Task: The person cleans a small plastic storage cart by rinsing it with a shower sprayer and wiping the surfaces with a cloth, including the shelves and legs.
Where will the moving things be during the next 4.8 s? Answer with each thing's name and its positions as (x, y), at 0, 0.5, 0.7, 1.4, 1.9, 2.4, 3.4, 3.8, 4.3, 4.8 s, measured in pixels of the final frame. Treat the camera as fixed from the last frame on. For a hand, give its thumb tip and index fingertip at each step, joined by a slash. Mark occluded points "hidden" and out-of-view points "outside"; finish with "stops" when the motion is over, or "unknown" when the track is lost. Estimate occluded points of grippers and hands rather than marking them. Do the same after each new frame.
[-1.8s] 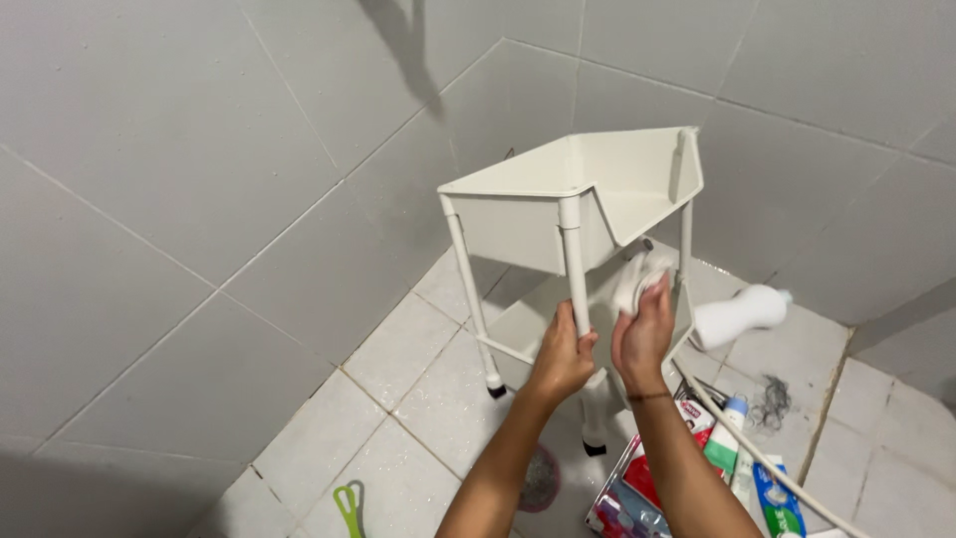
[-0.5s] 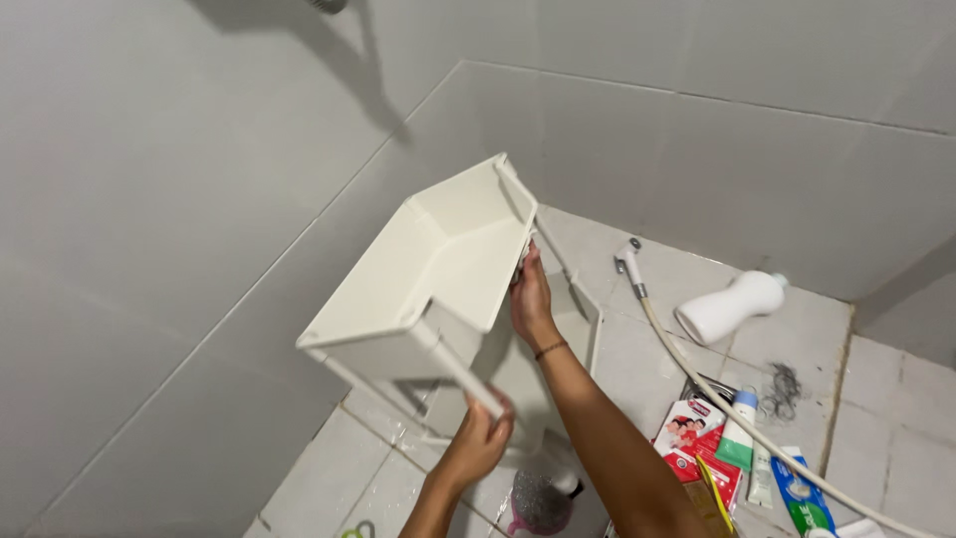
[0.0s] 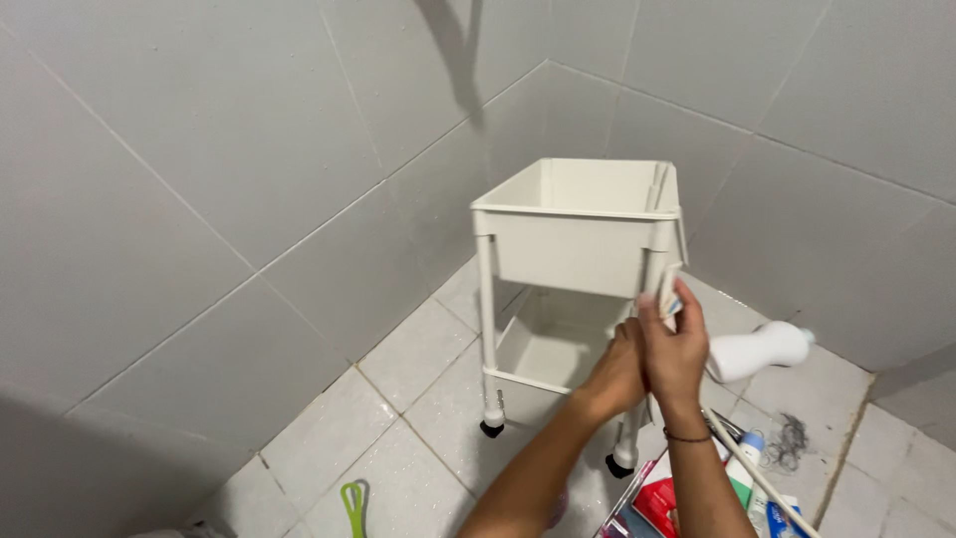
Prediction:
white plastic storage cart: (575, 291) (616, 301) (610, 301) (598, 308) (599, 307) (596, 306) (608, 308) (600, 313) (608, 331) (581, 308)
white cleaning cloth: (668, 291) (724, 284) (739, 271) (620, 284) (614, 272) (606, 269) (631, 319) (646, 336) (665, 356) (683, 375)
left hand: (655, 359)/(643, 333) (564, 316)/(504, 274) (554, 325)/(515, 258) (559, 322)/(513, 254) (555, 333)/(515, 261) (559, 329)/(513, 261) (566, 351)/(529, 280) (568, 370)/(525, 302) (558, 397)/(528, 342) (549, 328)/(502, 268)
right hand: (675, 302)/(676, 285) (704, 291)/(722, 269) (702, 283)/(724, 260) (600, 313)/(596, 271) (600, 297)/(594, 265) (603, 289)/(627, 252) (704, 307)/(618, 284) (689, 300)/(666, 270) (591, 318)/(561, 303) (685, 391)/(687, 370)

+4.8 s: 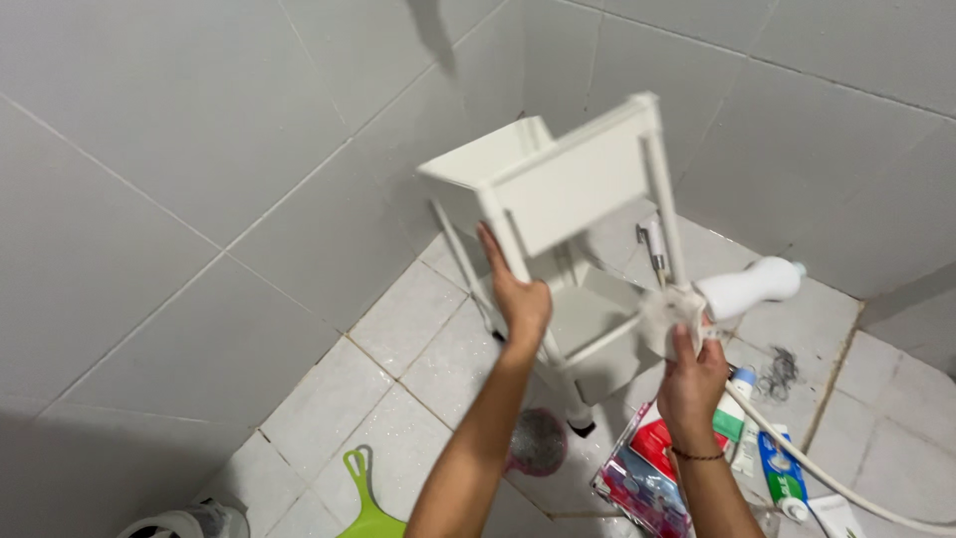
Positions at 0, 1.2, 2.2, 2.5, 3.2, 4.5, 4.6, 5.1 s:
white plastic storage cart: (565, 254) (517, 273) (530, 261) (511, 268) (533, 252) stops
white cleaning cloth: (671, 315) (623, 243) (578, 305) (642, 281) (638, 270) (628, 291) (619, 322) (628, 293)
left hand: (533, 278)/(479, 218) (456, 296)/(402, 265) (470, 295)/(418, 271) (460, 288)/(412, 276) (565, 258)/(552, 268) stops
right hand: (673, 331)/(675, 310) (593, 292)/(595, 253) (586, 329)/(577, 295) (632, 296)/(649, 268) (638, 285)/(640, 266) (624, 314)/(623, 289) (622, 329)/(621, 314) (632, 294)/(627, 284)

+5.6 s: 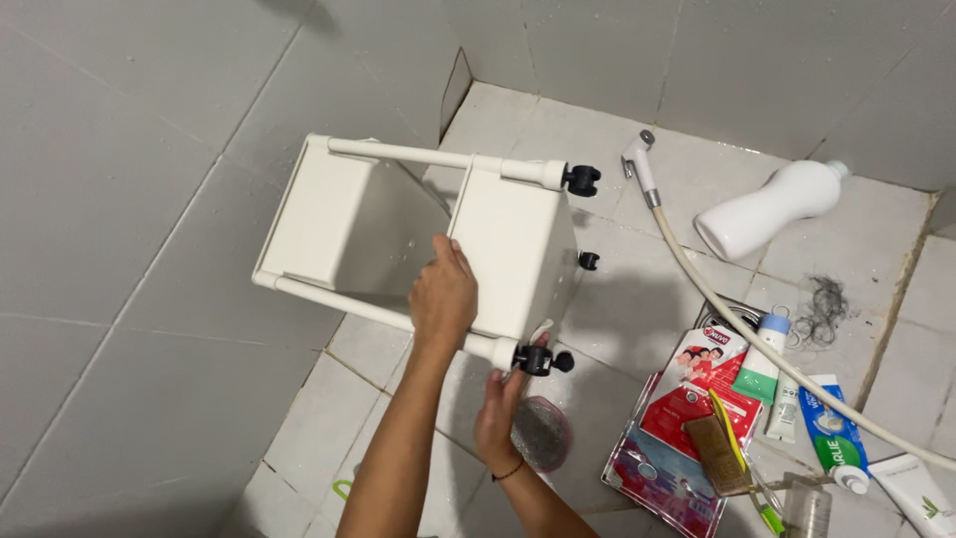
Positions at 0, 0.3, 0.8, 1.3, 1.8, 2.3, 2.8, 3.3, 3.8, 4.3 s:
white plastic storage cart: (421, 242) (415, 247) (427, 235) (426, 230) (428, 228) (435, 221) (425, 218) (425, 220) (434, 224) (444, 273)
white cleaning cloth: (538, 335) (512, 365) (528, 336) (551, 292) (577, 276) (551, 297) (533, 286) (570, 279) (598, 305) (635, 340)
left hand: (458, 245)/(451, 256) (456, 242)/(449, 253) (484, 210)/(479, 222) (479, 197)/(480, 212) (481, 191)/(480, 205) (487, 182)/(486, 196) (478, 181)/(475, 195) (475, 187)/(472, 199) (472, 242)/(476, 251) (410, 368)/(412, 361)
right hand: (503, 371)/(538, 346) (498, 368)/(549, 346) (459, 326)/(529, 311) (491, 307)/(568, 287) (523, 293)/(591, 283) (574, 300)/(559, 283) (526, 298)/(530, 272) (555, 280)/(554, 260) (570, 336)/(566, 325) (683, 315)/(641, 308)

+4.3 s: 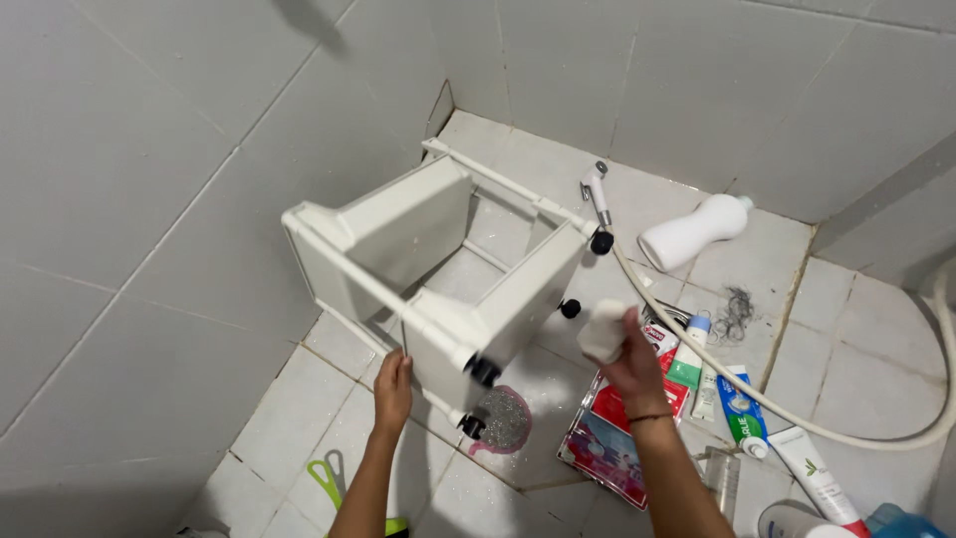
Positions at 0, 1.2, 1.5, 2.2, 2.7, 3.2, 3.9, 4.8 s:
white plastic storage cart: (441, 276) (415, 309) (421, 314) (412, 316) (414, 303) (416, 307) (420, 305) (422, 317)
white cleaning cloth: (603, 330) (665, 270) (672, 271) (582, 318) (514, 353) (406, 424) (419, 421) (524, 282)
left hand: (407, 358)/(408, 354) (374, 413)/(373, 398) (349, 381)/(336, 378) (388, 377)/(378, 367) (374, 382)/(335, 391) (359, 402)/(349, 386) (376, 389)/(348, 390) (387, 395)/(346, 390)
right hand: (641, 309)/(608, 305) (682, 244)/(680, 256) (678, 232)/(669, 237) (695, 238)/(692, 242) (504, 362)/(505, 344) (419, 487)/(397, 430) (423, 480)/(418, 428) (515, 300)/(522, 272)

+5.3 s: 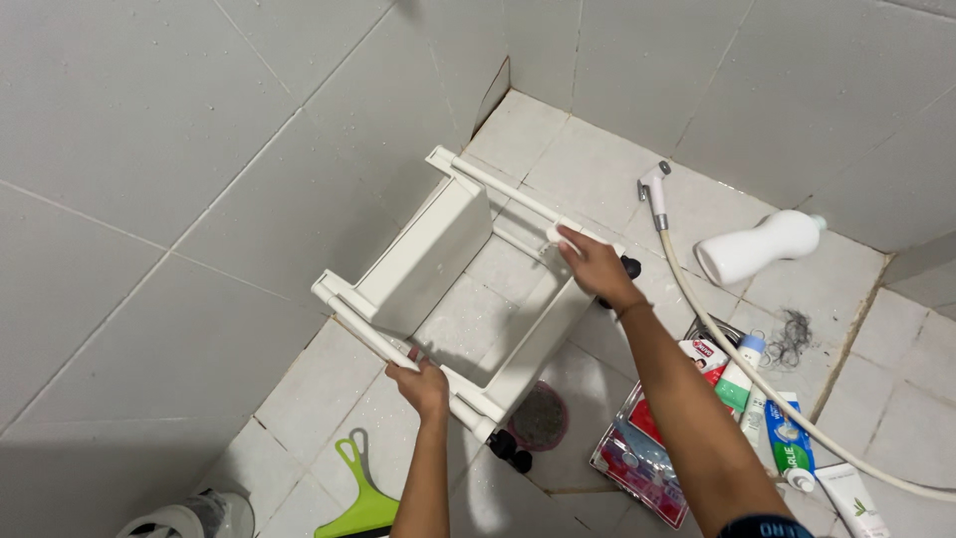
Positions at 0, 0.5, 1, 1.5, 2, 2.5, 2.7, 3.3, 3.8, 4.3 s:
white plastic storage cart: (466, 296) (472, 275) (475, 278) (479, 286) (507, 279) (569, 226) (558, 228) (542, 223) (548, 224) (548, 213)
white cleaning cloth: (559, 236) (664, 271) (609, 246) (594, 235) (648, 260) (648, 250) (648, 246) (648, 234) (636, 277) (597, 309)
left hand: (426, 362)/(400, 355) (421, 351)/(389, 342) (431, 350)/(399, 341) (427, 349)/(407, 340) (433, 328)/(426, 320) (502, 257)/(534, 262) (507, 271)/(518, 270) (522, 272)/(525, 300) (527, 272)/(527, 302) (523, 268)/(525, 289)
right hand: (558, 248)/(557, 231) (653, 274)/(666, 259) (614, 259)/(609, 235) (603, 253)/(592, 230) (643, 273)/(658, 250) (540, 328)/(550, 292) (520, 353)/(528, 302) (612, 280)/(625, 228) (629, 317)/(633, 265) (600, 346)/(597, 300)

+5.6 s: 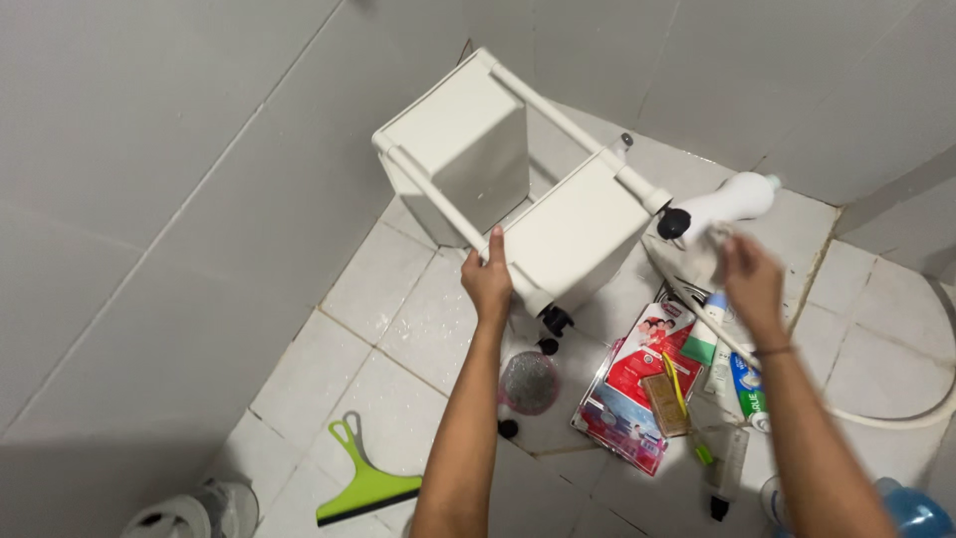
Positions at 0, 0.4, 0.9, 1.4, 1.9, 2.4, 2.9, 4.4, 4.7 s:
white plastic storage cart: (511, 187) (525, 187) (513, 215) (508, 231) (467, 258) (475, 287) (468, 278) stops
white cleaning cloth: (699, 257) (638, 349) (642, 350) (642, 350) (642, 350) (642, 350) (642, 350) hidden hidden
black caster wheel: (508, 429) (508, 429) (508, 429) (508, 429) (564, 406) (675, 230) (686, 237) (579, 168) (585, 161)
left hand: (498, 232)/(500, 254) (502, 242)/(493, 255) (493, 272)/(468, 285) (386, 272)/(416, 264) (351, 336)/(367, 322) (336, 342)/(362, 332) (449, 436)/(454, 411) (558, 281)/(538, 243) (556, 283)/(537, 246)
right hand: (709, 258)/(703, 250) (604, 367)/(611, 343) (673, 300)/(684, 282) (557, 422)/(554, 413) (560, 405)/(562, 384) (701, 229)/(678, 205) (716, 226)/(680, 206) (585, 180)/(600, 165) (577, 163)/(594, 138)

